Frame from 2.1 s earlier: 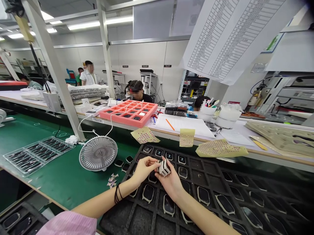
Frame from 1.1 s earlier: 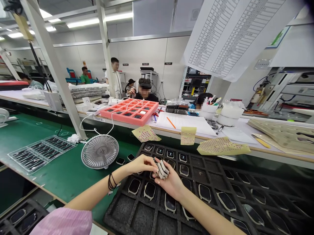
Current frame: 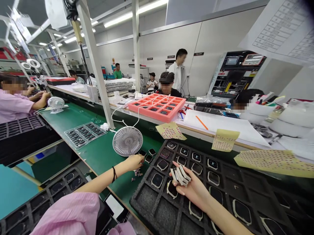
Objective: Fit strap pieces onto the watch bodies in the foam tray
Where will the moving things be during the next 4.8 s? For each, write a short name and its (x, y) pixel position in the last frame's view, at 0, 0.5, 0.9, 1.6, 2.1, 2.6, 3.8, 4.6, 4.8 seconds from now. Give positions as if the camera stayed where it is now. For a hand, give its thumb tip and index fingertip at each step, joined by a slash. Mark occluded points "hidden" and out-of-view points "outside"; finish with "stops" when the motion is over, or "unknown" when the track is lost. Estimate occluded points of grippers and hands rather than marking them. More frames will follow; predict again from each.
stack of silver watch bodies: (181, 176) (181, 175) (187, 168) (195, 167) (197, 168) (191, 170) (188, 171) (191, 171) (192, 171)
left hand: (142, 165)/(143, 164) (142, 159)/(146, 159) (181, 156)/(181, 154) (193, 160)/(193, 159) (195, 171)/(198, 164) (187, 181)/(192, 164) (170, 155)/(168, 155) (191, 164)/(189, 162) (191, 164)/(192, 161)
right hand: (181, 166)/(173, 161) (182, 165)/(173, 160) (191, 161)/(185, 155) (197, 162)/(199, 154) (199, 162)/(199, 154) (192, 163)/(192, 155) (190, 165)/(189, 154) (192, 164)/(193, 154) (193, 164)/(193, 155)

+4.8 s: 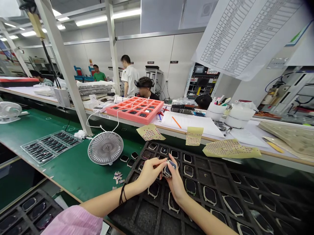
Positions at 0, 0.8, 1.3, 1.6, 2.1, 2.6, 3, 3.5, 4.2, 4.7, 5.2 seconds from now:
stack of silver watch bodies: (169, 169) (176, 161) (176, 161) (176, 161) (176, 161) (179, 167) (180, 167) (179, 166) (187, 162) (185, 164) (184, 165)
left hand: (167, 162)/(169, 159) (171, 171)/(179, 148) (176, 170)/(186, 156) (174, 169)/(185, 155) (180, 169)/(184, 153) (185, 180)/(187, 161) (185, 179)/(187, 164) (185, 179)/(186, 162) (175, 152)/(171, 153) (174, 157)/(177, 154) (173, 158)/(176, 154)
right hand: (170, 162)/(170, 154) (176, 153)/(179, 146) (177, 161)/(182, 150) (175, 161)/(181, 150) (180, 161)/(178, 154) (180, 168)/(177, 164) (178, 165)/(176, 164) (180, 164)/(177, 163) (186, 157)/(183, 156) (183, 160)/(181, 158) (182, 161)/(179, 158)

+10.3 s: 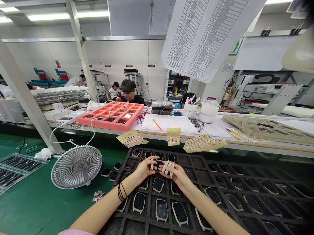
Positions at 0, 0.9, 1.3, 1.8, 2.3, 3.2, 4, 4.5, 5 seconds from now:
stack of silver watch bodies: (168, 168) (170, 165) (193, 163) (208, 173) (203, 174) (193, 168) (198, 162) (194, 165) hidden
left hand: (156, 163)/(159, 158) (156, 161)/(157, 157) (175, 171)/(174, 158) (190, 165)/(191, 157) (199, 182)/(208, 167) (193, 179)/(195, 166) (201, 163)/(200, 157) (194, 164)/(198, 160) (173, 177)/(179, 173)
right hand: (165, 166)/(163, 162) (168, 161)/(166, 159) (191, 155)/(190, 156) (204, 164)/(203, 165) (201, 168)/(198, 168) (198, 156)/(194, 161) (205, 167)/(200, 161) (198, 167)/(194, 160) (194, 167)/(190, 159)

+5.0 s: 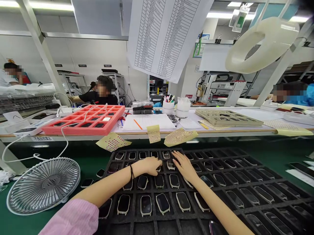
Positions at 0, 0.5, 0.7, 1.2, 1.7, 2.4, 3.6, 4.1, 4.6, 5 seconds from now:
stack of silver and purple watch bodies: hidden (158, 167) (155, 163) (145, 166) (139, 158) (132, 166) (112, 169) (122, 170) (118, 179) (120, 178)
left hand: (156, 174)/(161, 168) (156, 173)/(161, 165) (155, 170)/(160, 161) (142, 173)/(151, 164) (139, 166)/(144, 159) (129, 174)/(137, 166) (109, 177)/(117, 165) (124, 177)/(125, 164) (121, 173)/(121, 173) (120, 172)/(121, 172)
right hand: (174, 160)/(171, 154) (176, 159)/(172, 153) (176, 159)/(172, 153) (176, 159)/(173, 155) (176, 160)/(173, 155) (177, 159)/(173, 155) (174, 160)/(171, 155) (126, 173)/(124, 161) (127, 180)/(118, 173) (128, 176)/(116, 170)

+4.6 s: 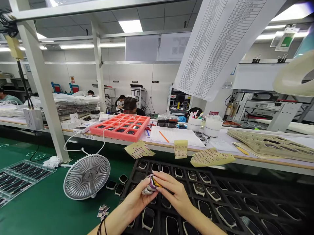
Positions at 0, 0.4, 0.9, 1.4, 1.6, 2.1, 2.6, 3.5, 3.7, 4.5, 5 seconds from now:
stack of silver and purple watch bodies: (150, 185) (151, 185) (149, 186) (150, 181) (152, 185) (147, 199) (143, 193) stops
small strap piece: hidden hidden hidden hidden hidden hidden hidden (107, 211) (110, 193) (136, 194) (137, 195)
left hand: (150, 180)/(150, 180) (148, 180)/(150, 180) (145, 181)/(149, 180) (150, 178)/(151, 172) (159, 193)/(155, 174) (148, 204)/(149, 175) (109, 203)/(112, 203) (105, 209)/(107, 214) (110, 198)/(113, 200) (133, 200)/(139, 198) (134, 200)/(139, 199)
right hand: (159, 188)/(153, 179) (160, 185)/(152, 175) (150, 194)/(146, 174) (161, 182)/(159, 167) (160, 183)/(154, 175) (143, 195)/(137, 188) (144, 184)/(138, 183) stops

